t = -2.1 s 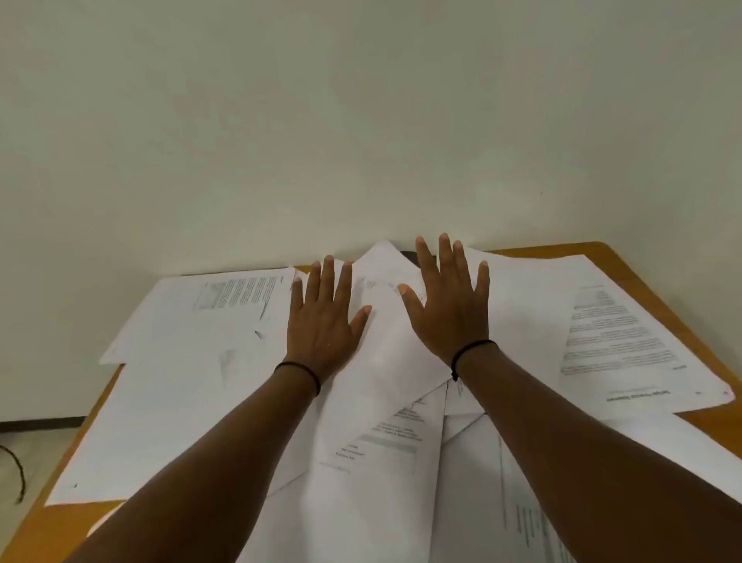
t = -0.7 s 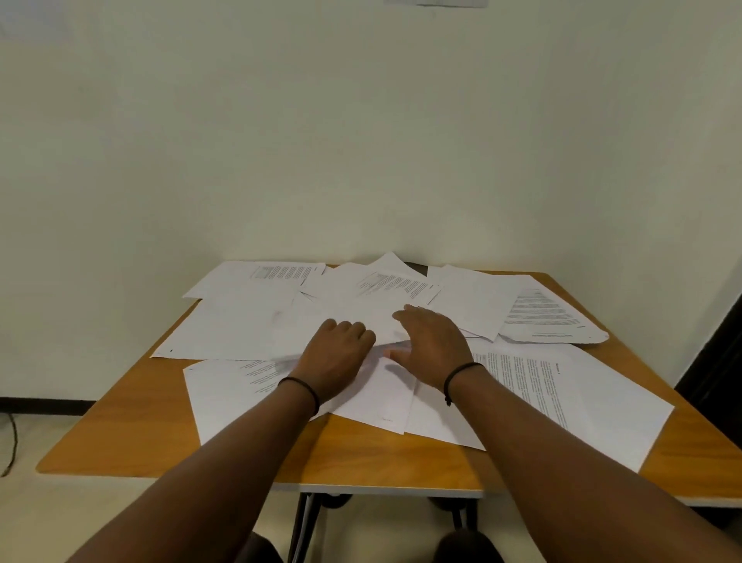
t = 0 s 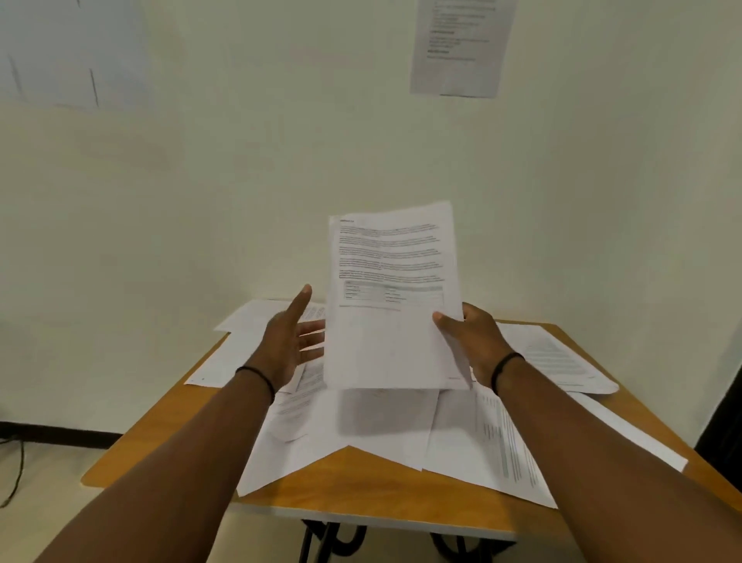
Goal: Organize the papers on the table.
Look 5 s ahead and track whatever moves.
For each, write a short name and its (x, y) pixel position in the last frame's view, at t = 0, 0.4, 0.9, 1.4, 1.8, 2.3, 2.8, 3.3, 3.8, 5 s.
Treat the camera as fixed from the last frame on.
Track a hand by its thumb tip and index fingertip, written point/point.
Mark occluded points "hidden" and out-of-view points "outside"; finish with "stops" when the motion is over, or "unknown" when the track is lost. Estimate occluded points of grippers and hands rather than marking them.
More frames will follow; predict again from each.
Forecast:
printed paper sheet: (394, 298) (380, 380) (369, 401) (368, 400) (369, 388) (379, 386) hidden hidden hidden hidden
printed paper sheet: (488, 348) (488, 348) (488, 345) (467, 347) (505, 301) (418, 273) (376, 357) (371, 401) (383, 399) (371, 413)
printed paper sheet: (232, 358) (232, 358) (232, 358) (232, 358) (232, 358) (232, 358) (232, 358) (232, 358) (232, 358) (296, 305)
left hand: (312, 287)/(315, 308) (327, 320)/(348, 328) (335, 366)/(346, 362) (328, 370)/(335, 365) (333, 368)/(341, 361) (335, 368)/(343, 372) (328, 358)/(337, 355) (333, 363)/(340, 354) (319, 346)/(325, 350) (270, 312)/(263, 303)
right hand: (435, 314)/(431, 305) (415, 373)/(420, 379) (477, 379)/(480, 357) (472, 334)/(472, 342) (468, 246)/(457, 241) (410, 220)/(397, 229) (369, 257)/(366, 259) (390, 324)/(395, 328) (400, 357)/(403, 338) (403, 372)/(401, 356)

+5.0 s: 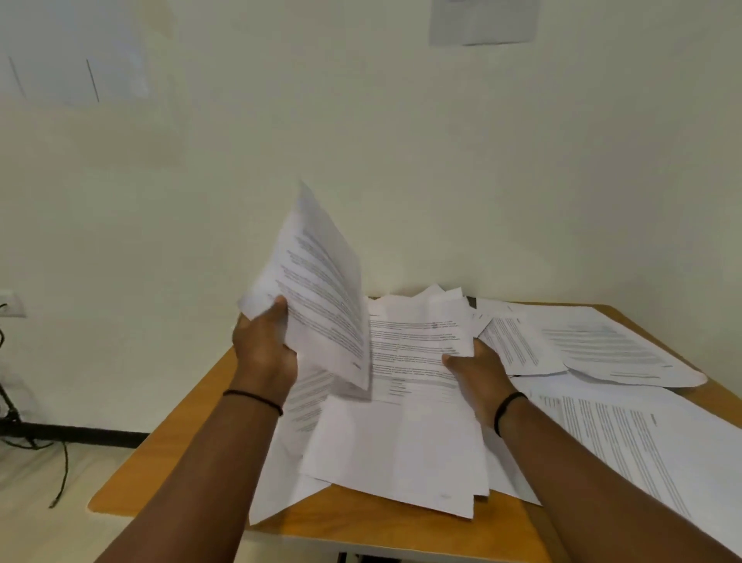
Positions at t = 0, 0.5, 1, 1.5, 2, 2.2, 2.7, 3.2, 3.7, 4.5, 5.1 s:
printed paper sheet: (406, 406) (398, 465) (403, 476) hidden hidden hidden hidden hidden hidden hidden hidden
printed paper sheet: (315, 290) (369, 378) (396, 362) (405, 273) (403, 325) (416, 349) (428, 314) (382, 412) (378, 373) (404, 315) (427, 360)
left hand: (284, 299)/(275, 289) (304, 391)/(296, 375) (307, 336)/(312, 350) (368, 290)/(371, 275) (350, 311)/(364, 309) (343, 327)/(360, 321) (332, 351)/(352, 348) (337, 348)/(357, 345) (326, 347)/(342, 344) (372, 325)/(368, 309) (329, 334)/(345, 370)
right hand: (442, 361)/(438, 343) (444, 365)/(433, 366) (437, 363)/(432, 342) (439, 283)/(448, 265) (459, 314)/(476, 328) (483, 322)/(480, 338) (457, 242)/(447, 246) (340, 362)/(340, 322) (411, 343)/(442, 328) (442, 322)/(447, 298) (456, 347)/(452, 323)

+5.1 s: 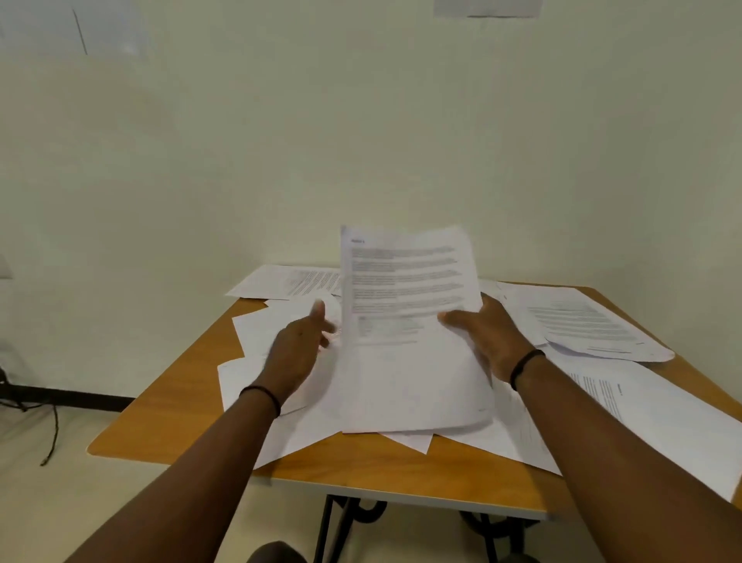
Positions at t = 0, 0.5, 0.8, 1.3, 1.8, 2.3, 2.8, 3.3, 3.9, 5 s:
printed paper sheet: (414, 331) (420, 382) (416, 379) (428, 378) (417, 380) hidden hidden hidden hidden hidden
printed paper sheet: (290, 377) (307, 374) (315, 360) (331, 340) (379, 271) (420, 339) (420, 299) (427, 355) (434, 354) (450, 296)
printed paper sheet: hidden (279, 333) (279, 333) (279, 333) (279, 333) (279, 333) (279, 333) (294, 339) (317, 329) (419, 409)
left hand: (321, 302)/(335, 338) (345, 383)/(311, 362) (338, 362)/(315, 367) (292, 299)/(282, 306) (318, 286)/(310, 290) (354, 352)/(352, 311) (391, 330)/(389, 321) (343, 390)/(336, 356) (296, 293)/(300, 306) (404, 350)/(363, 319)
right hand: (441, 318)/(439, 297) (442, 371)/(441, 347) (442, 373)/(442, 349) (448, 375)/(448, 351) (446, 346)/(445, 328) (454, 333)/(452, 320) (448, 325)/(454, 305) (466, 365)/(463, 349) (464, 366)/(463, 348) (472, 370)/(467, 349)

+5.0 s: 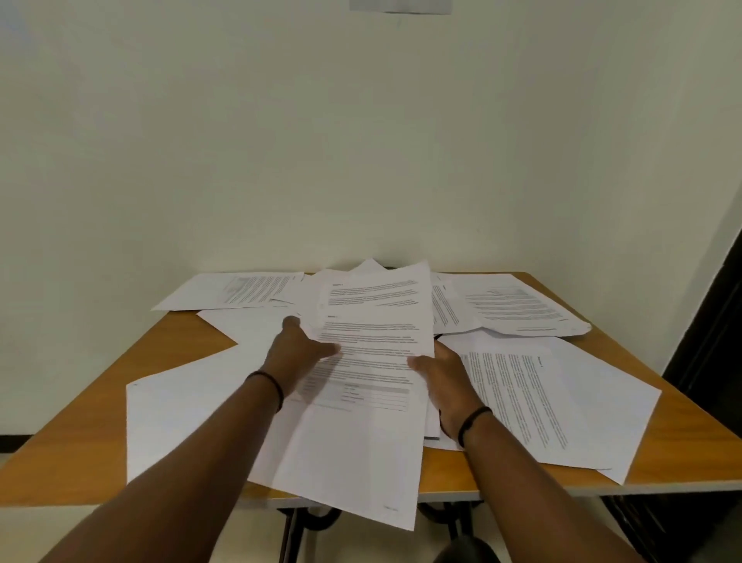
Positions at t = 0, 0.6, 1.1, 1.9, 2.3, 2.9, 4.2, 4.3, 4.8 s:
printed paper sheet: (377, 288) (356, 172) hidden hidden hidden hidden hidden hidden hidden
printed paper sheet: (354, 406) (365, 315) (359, 301) (387, 354) (387, 333) hidden (292, 416) (284, 414) (269, 435)
printed paper sheet: (191, 406) (191, 406) (191, 406) (194, 389) (228, 304) (278, 373) (360, 314) (321, 307) (282, 344)
left hand: (340, 348)/(298, 320) (316, 254)/(323, 252) (326, 311)/(321, 294) (274, 398)/(273, 390) (232, 278)/(232, 293) (227, 311)/(220, 320) (225, 337)/(253, 354) (219, 332)/(253, 352) (250, 357)/(256, 349)
right hand: (407, 360)/(401, 340) (411, 286)/(410, 266) (395, 311)/(406, 291) (416, 352)/(419, 333) (417, 333)/(420, 311) (353, 330)/(344, 317) (406, 333)/(420, 335) (349, 347)/(344, 353) (310, 381)/(331, 368)

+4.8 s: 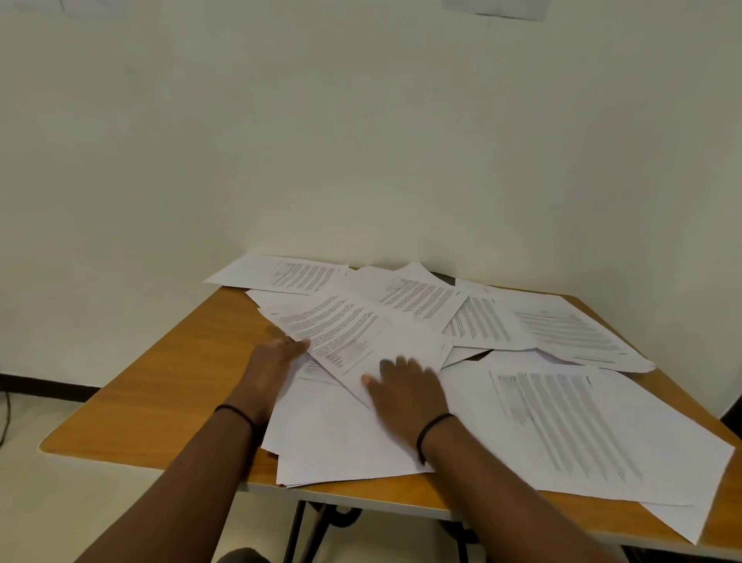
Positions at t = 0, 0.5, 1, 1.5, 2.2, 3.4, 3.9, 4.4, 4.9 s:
printed paper sheet: (354, 337) (336, 375) (347, 339) (375, 305) (295, 333) (253, 370) stops
left hand: (311, 344)/(317, 337) (308, 360)/(310, 344) (318, 314)/(321, 283) (337, 271)/(337, 239) (256, 319)/(276, 304) (459, 388)/(451, 379) (490, 395)/(477, 380) (485, 393)/(473, 376) (492, 397)/(479, 383)
right hand: (366, 377)/(384, 367) (348, 353)/(355, 382) (395, 328)/(403, 312) (418, 290)/(426, 268) (345, 337)/(363, 320) (503, 387)/(493, 395) (592, 401)/(622, 395) (620, 372)/(617, 371) (630, 374)/(626, 374)

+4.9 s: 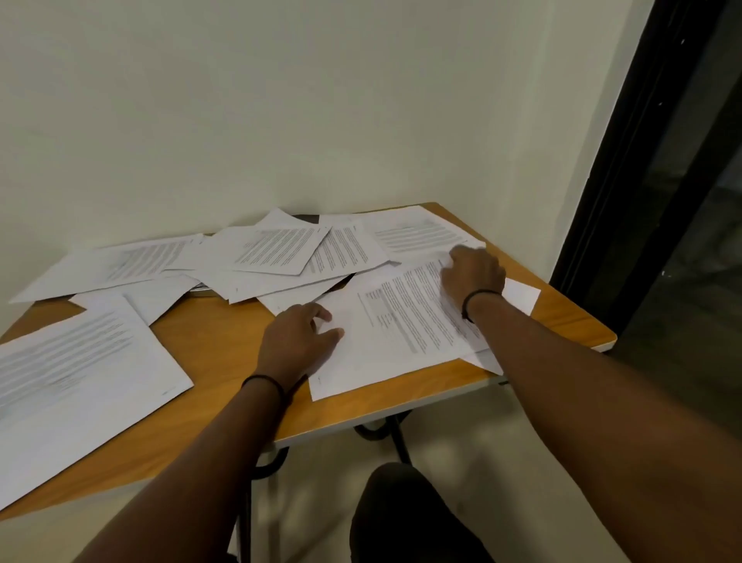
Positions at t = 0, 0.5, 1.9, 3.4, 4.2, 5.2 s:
printed paper sheet: (392, 323) (356, 262) (234, 353) hidden hidden hidden
printed paper sheet: (516, 302) (516, 302) (309, 325) (273, 340) (275, 338) hidden
printed paper sheet: (330, 255) hidden hidden (336, 253) (323, 200) (280, 322)
left hand: (341, 325)/(329, 317) (350, 235)/(326, 196) (216, 320)/(224, 318) (231, 323)/(238, 307) (231, 329)/(236, 311) (221, 296)/(240, 295)
right hand: (453, 265)/(452, 266) (358, 154)/(344, 152) (278, 248)/(292, 256) (364, 272)/(363, 258) (337, 189)/(337, 160) (334, 221)/(342, 232)

